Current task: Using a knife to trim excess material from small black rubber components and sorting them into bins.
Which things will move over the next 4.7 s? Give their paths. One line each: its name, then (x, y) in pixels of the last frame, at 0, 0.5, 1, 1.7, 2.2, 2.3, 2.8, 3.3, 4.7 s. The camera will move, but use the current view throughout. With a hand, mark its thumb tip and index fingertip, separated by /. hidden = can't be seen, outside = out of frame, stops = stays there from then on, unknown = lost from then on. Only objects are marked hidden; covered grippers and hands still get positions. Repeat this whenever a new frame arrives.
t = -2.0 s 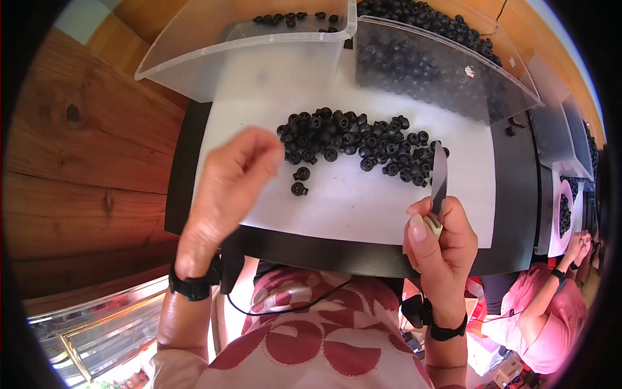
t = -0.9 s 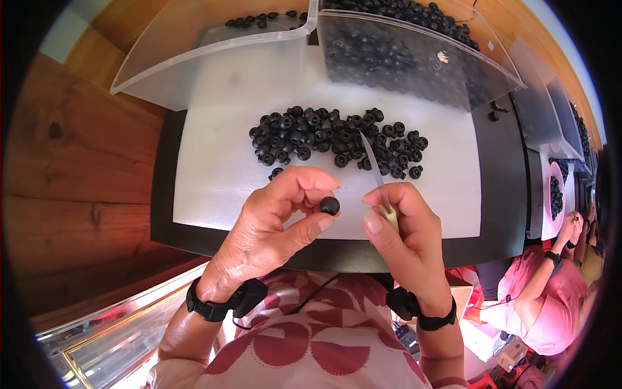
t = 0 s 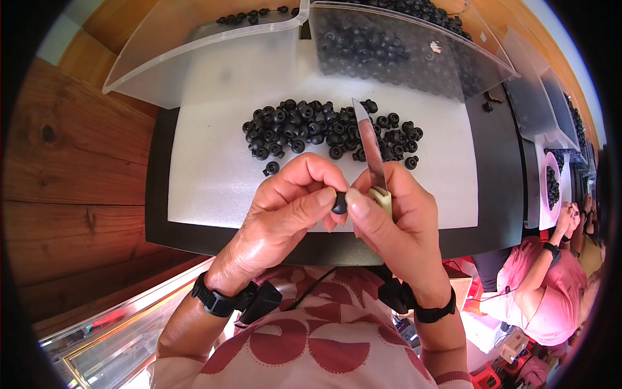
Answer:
small knife with pale handle: (373, 163) (371, 195) (352, 174) (342, 231) (342, 235) (342, 234) (343, 231) (353, 186) (343, 231)
small black rubber component: (339, 202) (317, 200) (321, 212) (309, 195) (308, 201) (308, 201) (307, 197) (316, 205) (313, 201)
left hand: (327, 186)/(336, 187) (304, 180)/(319, 185) (315, 189)/(322, 175) (289, 183)/(309, 159) (289, 184)/(308, 162) (289, 189)/(307, 162) (288, 186)/(302, 157) (304, 190)/(316, 160) (292, 193)/(309, 156)
right hand: (351, 199)/(356, 192) (352, 229)/(371, 202) (332, 207)/(348, 197) (348, 255)/(357, 231) (346, 257)/(359, 235) (348, 255)/(359, 235) (349, 252)/(360, 231) (354, 220)/(361, 203) (346, 254)/(359, 232)

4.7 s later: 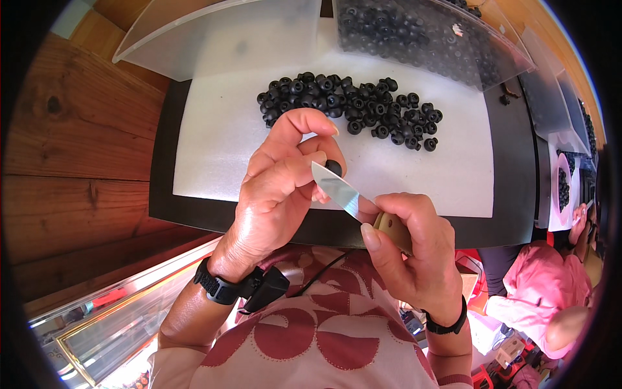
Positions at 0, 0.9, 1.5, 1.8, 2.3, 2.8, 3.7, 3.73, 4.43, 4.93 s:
small knife with pale handle: (362, 207) (366, 206) (366, 206) (370, 191) (369, 141) (372, 125) (360, 142) (360, 141) (415, 163) (423, 168)
small black rubber component: (332, 169) (334, 168) (335, 167) (337, 178) (339, 174) (338, 172) (317, 179) (319, 179) outside hidden
left hand: (309, 160)/(329, 124) (315, 160)/(325, 121) (315, 155)/(325, 122) (325, 152)/(332, 121) (329, 159)/(346, 119) (332, 148)/(349, 106) (303, 157)/(351, 129) (305, 157)/(351, 129) outside (209, 37)/(225, 29)
right hand: (363, 233)/(379, 208) (369, 231)/(384, 208) (369, 230)/(383, 207) (371, 216)/(387, 194) (355, 180)/(360, 162) (348, 163)/(360, 150) (323, 191)/(355, 170) (322, 189)/(355, 167) (381, 198)/(393, 182) (389, 201)/(400, 186)

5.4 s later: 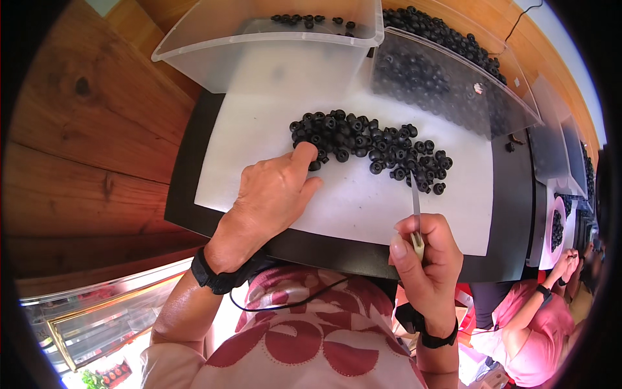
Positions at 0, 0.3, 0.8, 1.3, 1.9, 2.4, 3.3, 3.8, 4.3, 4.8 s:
small knife with pale handle: (416, 214) (415, 204) (409, 182) (399, 211) (385, 232) (386, 231) (415, 203) (405, 179) (428, 184) (433, 199)
small black rubber component: (315, 165) (338, 192) (380, 210) (377, 195) (371, 196) (374, 198) (375, 200) (380, 217) (304, 63) hidden
left hand: (308, 180)/(307, 163) (341, 204)/(334, 190) (378, 207)/(385, 206) (368, 186)/(379, 192) (361, 186)/(372, 192) (363, 192)/(373, 191) (367, 189)/(374, 169) (375, 209)/(383, 169) (274, 57)/(299, 46) (293, 117)/(304, 119)
right hand: (391, 242)/(402, 229) (394, 235)/(401, 222) (386, 211)/(394, 205) (398, 236)/(405, 220) (386, 253)/(398, 234) (386, 250)/(400, 233) (404, 232)/(414, 217) (391, 212)/(391, 210) (402, 218)/(404, 210) (408, 228)/(411, 217)

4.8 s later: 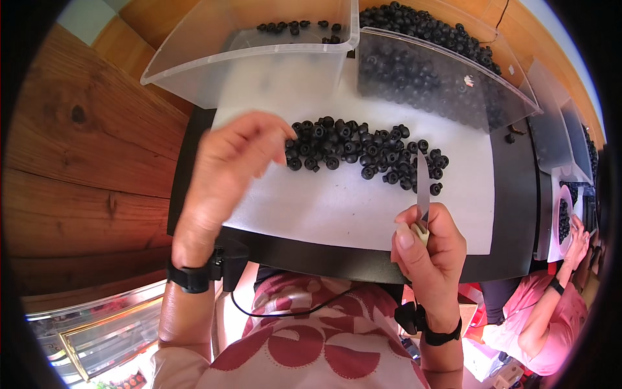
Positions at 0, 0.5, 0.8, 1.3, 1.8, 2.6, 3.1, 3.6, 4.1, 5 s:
small knife with pale handle: (423, 202) (410, 208) (405, 213) (403, 203) (409, 191) (377, 224) (373, 235) (374, 235) (373, 233) (368, 238)
small black rubber component: (311, 163) (310, 162) (325, 180) (352, 200) (361, 205) (349, 201) (352, 198) (353, 200) (354, 200) (341, 202)
left hand: (274, 132)/(286, 131) (307, 170)/(295, 163) (321, 189)/(323, 173) (355, 213)/(362, 195) (359, 189)/(368, 190) (342, 179)/(351, 180) (340, 177)/(348, 180) (340, 183)/(348, 185) (340, 187)/(347, 185) (323, 182)/(332, 188)
right hand: (397, 234)/(401, 222) (389, 241)/(394, 230) (387, 243)/(394, 230) (388, 230)/(392, 218) (390, 225)/(394, 212) (381, 247)/(388, 229) (375, 256)/(386, 237) (376, 258)/(389, 238) (374, 254)/(389, 236) (369, 260)/(382, 242)

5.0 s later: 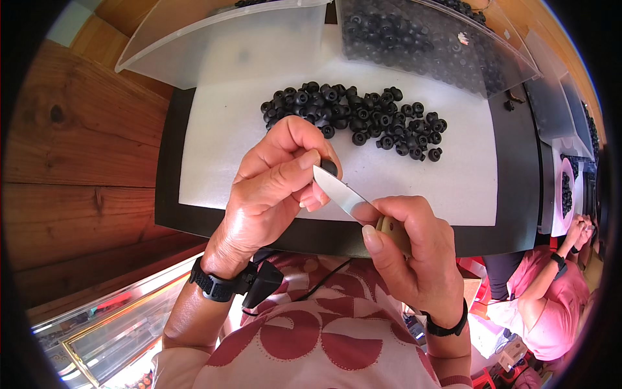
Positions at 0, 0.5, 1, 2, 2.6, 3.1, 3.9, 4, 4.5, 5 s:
small knife with pale handle: (362, 209) (388, 179) (366, 139) (364, 155) (416, 169) (415, 175) (384, 180) (377, 177) (382, 145) (393, 150)
small black rubber component: (328, 168) (326, 180) (338, 190) (329, 195) outside hidden hidden hidden hidden hidden
small black rubber component: (274, 135) (274, 135) (274, 135) (274, 135) (274, 135) (276, 137) (311, 158) (309, 155) (347, 182) (353, 185)
left hand: (304, 145)/(316, 153) (311, 155)/(319, 166) (323, 168)/(332, 170) (321, 166)/(334, 176) (164, 4)/outside (265, 150)/(271, 134) (311, 157)/(323, 151) (310, 152)/(328, 149) (337, 166)/(348, 164) (344, 166)/(355, 169)
right hand: (364, 234)/(379, 212) (375, 218)/(392, 192) (346, 183)/(355, 168) (343, 193)/(357, 182) (389, 202)/(400, 185) (392, 205)/(401, 192) (377, 206)/(384, 190) (375, 206)/(381, 189) (356, 187)/(368, 176) (371, 187)/(377, 179)

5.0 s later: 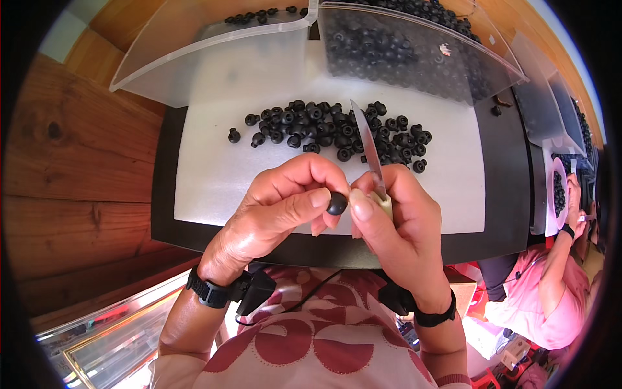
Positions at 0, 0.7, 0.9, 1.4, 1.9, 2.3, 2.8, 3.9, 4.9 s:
small knife with pale handle: (374, 167) (349, 229) (349, 229) (348, 224) (345, 218) (345, 210) (364, 178) (388, 177) (372, 195)
small black rubber component: (335, 203) (318, 190) (318, 191) (319, 190) (317, 184) (317, 178) (316, 189) (186, 60) hidden
left hand: (326, 186)/(338, 187) (302, 174)/(318, 178) (302, 174)/(318, 178) (300, 175)/(317, 178) (298, 171)/(314, 174) (298, 168)/(312, 167) (301, 171)/(312, 180) (168, 66)/(201, 52) (226, 146)/(229, 127)
right hand: (353, 204)/(360, 196) (352, 252)/(366, 229) (352, 252)/(365, 229) (350, 246)/(365, 225) (350, 240)/(363, 219) (349, 234)/(362, 211) (355, 213)/(367, 197) (368, 214)/(371, 200) (355, 230)/(365, 213)

